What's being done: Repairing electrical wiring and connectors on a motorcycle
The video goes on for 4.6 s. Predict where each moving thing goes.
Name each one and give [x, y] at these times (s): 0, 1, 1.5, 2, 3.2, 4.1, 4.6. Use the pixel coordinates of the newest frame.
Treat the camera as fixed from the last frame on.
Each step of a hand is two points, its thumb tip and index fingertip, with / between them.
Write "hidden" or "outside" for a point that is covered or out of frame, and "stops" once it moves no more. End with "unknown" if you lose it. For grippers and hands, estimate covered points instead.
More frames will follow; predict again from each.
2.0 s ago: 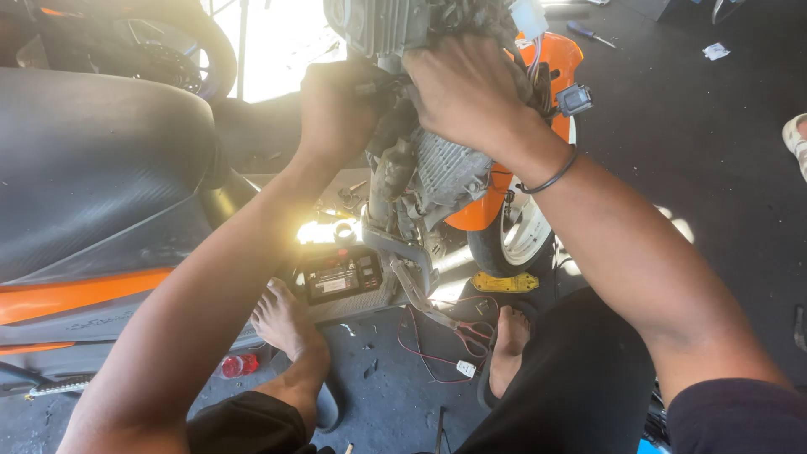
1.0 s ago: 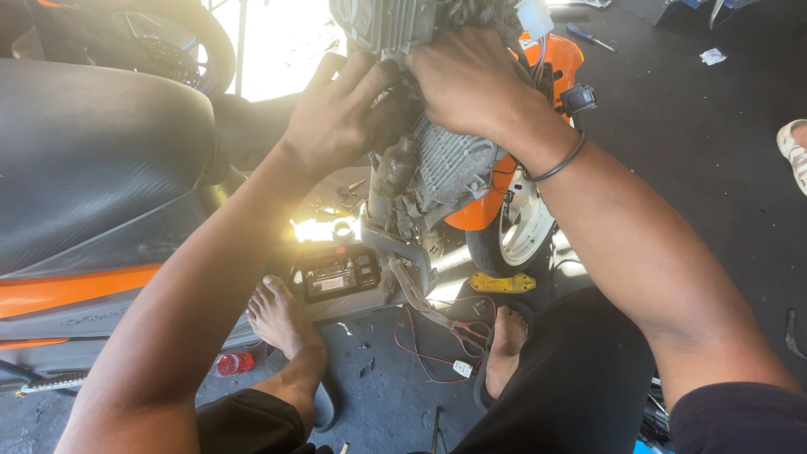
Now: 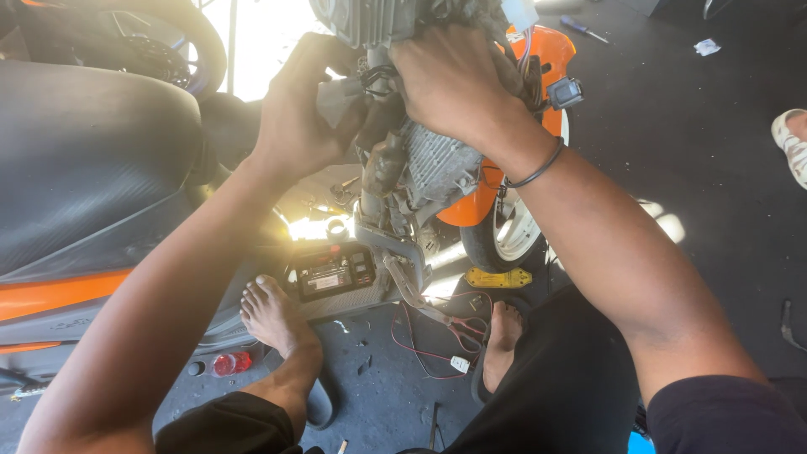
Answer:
small grey wiring connector: [338, 96] [377, 121] [361, 93] [364, 86] [354, 95] hidden hidden
left hand: [353, 100]/[348, 72] [356, 117]/[377, 126] [377, 82]/[388, 86] [375, 112]/[386, 100] [482, 169]/[461, 159] [414, 140]/[411, 133] [380, 329]/[387, 348]
right hand: [406, 76]/[417, 76] [399, 101]/[401, 101] [410, 150]/[396, 104] [409, 155]/[407, 146] [487, 139]/[466, 83] [446, 179]/[434, 147] [514, 272]/[503, 266]

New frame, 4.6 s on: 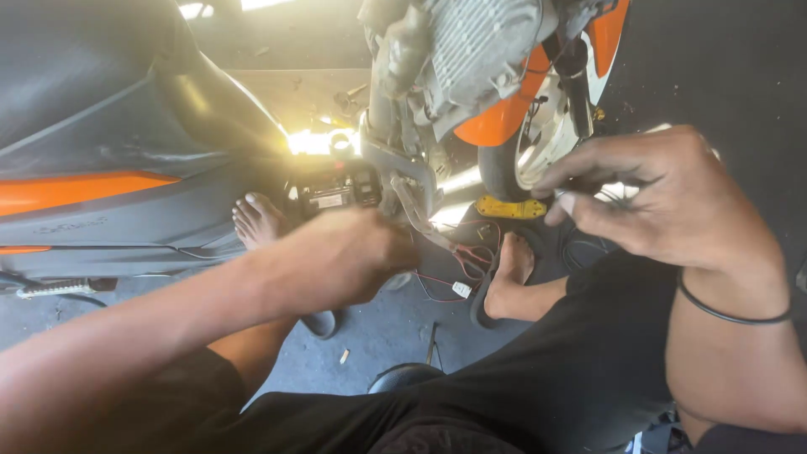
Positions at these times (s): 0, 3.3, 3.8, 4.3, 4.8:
black electrical tape roll: [342, 143] [342, 143] [342, 143] [374, 160] [407, 179]
left hand: [388, 255]/[394, 276] [355, 200]/[340, 187] [307, 197]/[314, 196] [377, 175]/[346, 166] [374, 201]/[373, 207]
right hand: [556, 200]/[543, 192] [642, 378]/[660, 374] unknown

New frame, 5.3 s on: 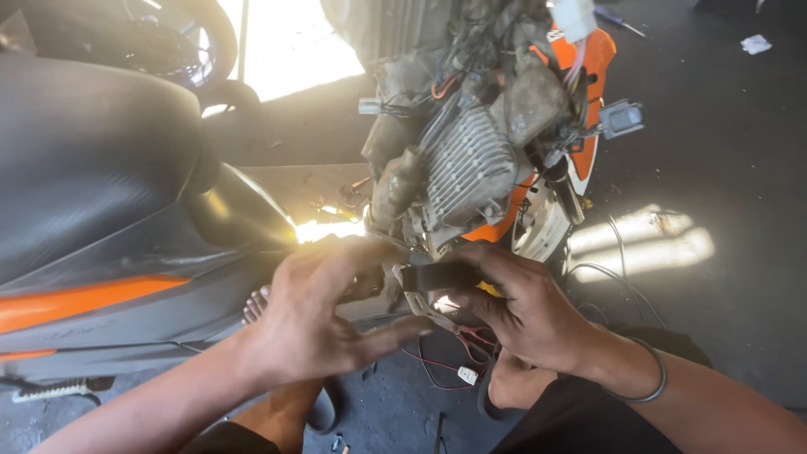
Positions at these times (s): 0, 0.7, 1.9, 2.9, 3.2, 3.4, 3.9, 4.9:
black electrical tape roll: [439, 275] [467, 283] [473, 284] [451, 289] [458, 287] [465, 280] hidden hidden
small black plug-in component: hidden hidden hidden hidden hidden hidden [461, 268] [445, 296]
left hand: [430, 321]/[399, 271] [434, 316]/[445, 281] [430, 319]/[437, 258] [456, 320]/[447, 322] [460, 309]/[442, 307] [446, 298]/[434, 298] [399, 298]/[417, 271] [441, 315]/[441, 272]
right hand: [459, 295]/[445, 258] [482, 305]/[461, 268] [496, 297]/[467, 272] [480, 282]/[437, 269] [454, 340]/[456, 267] [448, 314]/[453, 282] [476, 276]/[457, 275] [462, 306]/[447, 311]

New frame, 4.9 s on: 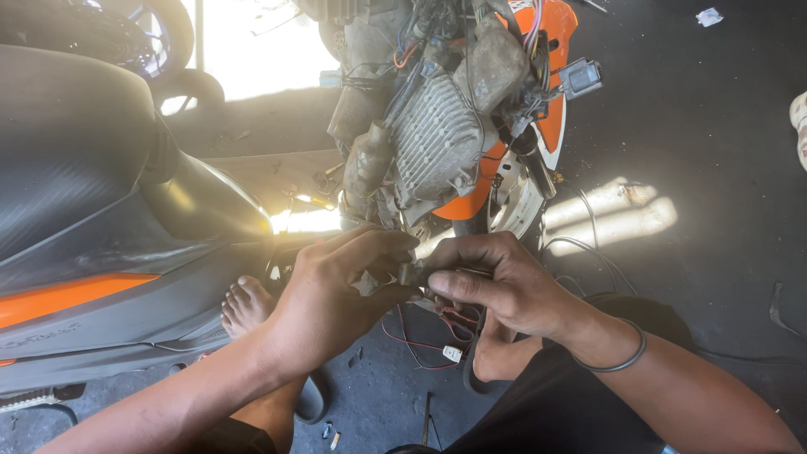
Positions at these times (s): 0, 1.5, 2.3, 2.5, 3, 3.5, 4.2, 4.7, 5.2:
black electrical tape roll: hidden hidden hidden [457, 279] [457, 278] [448, 271] [444, 263] [440, 267] [451, 257]
small black plug-in component: [417, 272] hidden hidden [410, 273] [409, 275] [411, 271] [404, 263] [408, 263] [400, 263]
left hand: [416, 292]/[412, 249] [400, 281]/[424, 263] [419, 297]/[429, 262] [418, 290]/[415, 261] [414, 292]/[404, 267] [405, 281]/[406, 261] [402, 271]/[401, 255] [407, 270]/[404, 256] [403, 267]/[396, 260]
right hand: [435, 281]/[420, 288] [412, 297]/[407, 292] [416, 290]/[413, 287] [445, 290]/[408, 268] [431, 303]/[463, 279] [432, 307]/[455, 306] [436, 298]/[443, 285] [438, 301]/[446, 290] [438, 289]/[443, 272]

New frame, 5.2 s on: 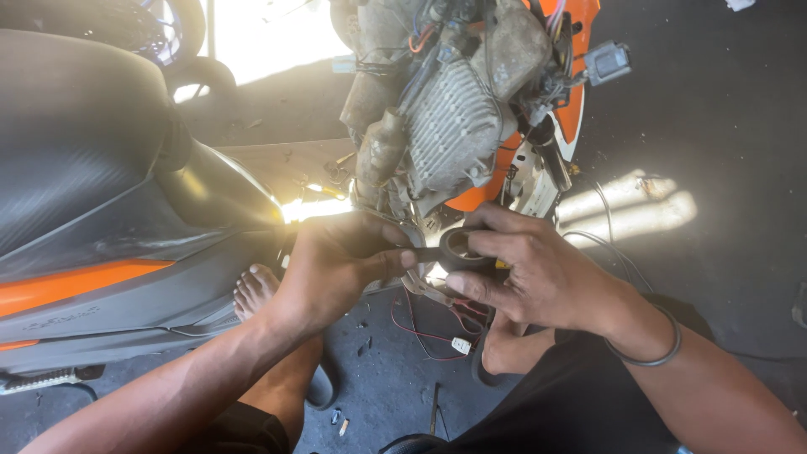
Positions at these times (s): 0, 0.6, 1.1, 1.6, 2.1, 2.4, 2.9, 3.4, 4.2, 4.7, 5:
black electrical tape roll: [465, 250] [461, 247] [481, 233] [473, 228] [476, 228] [472, 232] [481, 230] [471, 237] [463, 246] [452, 251] [470, 238]
left hand: [416, 259]/[410, 252] [424, 259]/[416, 244] [426, 266]/[423, 241] [419, 244]/[420, 232] [424, 253]/[423, 231] [424, 250]/[422, 236] [420, 256]/[418, 234] [397, 254]/[393, 231] [414, 263]/[401, 244] [416, 260]/[415, 244] [411, 255]/[403, 236]
right hand: [452, 282]/[457, 265] [464, 274]/[450, 248] [489, 248]/[470, 234] [478, 240]/[468, 253] [480, 243]/[473, 245] [479, 245]/[464, 242] [490, 247]/[471, 226] [475, 254]/[468, 235] [455, 273]/[474, 274] [445, 280]/[462, 274] [452, 264]/[464, 260]

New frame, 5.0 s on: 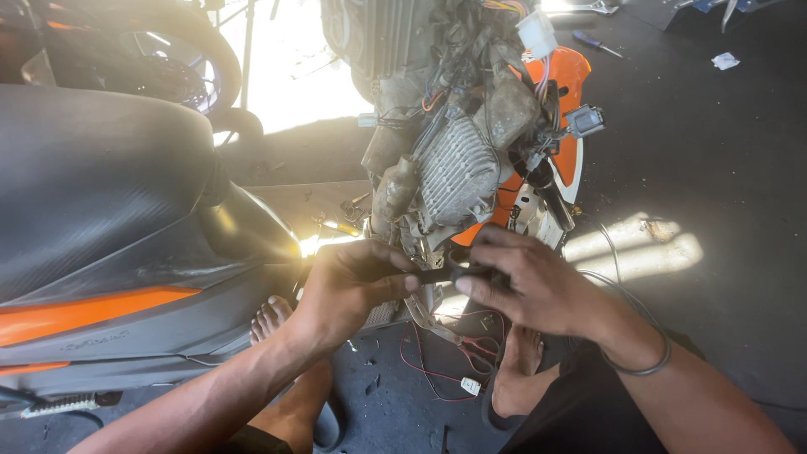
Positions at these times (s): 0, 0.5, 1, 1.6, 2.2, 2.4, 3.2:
black electrical tape roll: [470, 270] [461, 269] [458, 273] [450, 280] [457, 275] [452, 278] [462, 268]
right hand: [454, 292]/[466, 291] [454, 290]/[463, 290] [454, 295]/[466, 296] [450, 307]/[458, 298] [443, 300]/[459, 296] [447, 308]/[457, 299] [448, 291]/[460, 287]

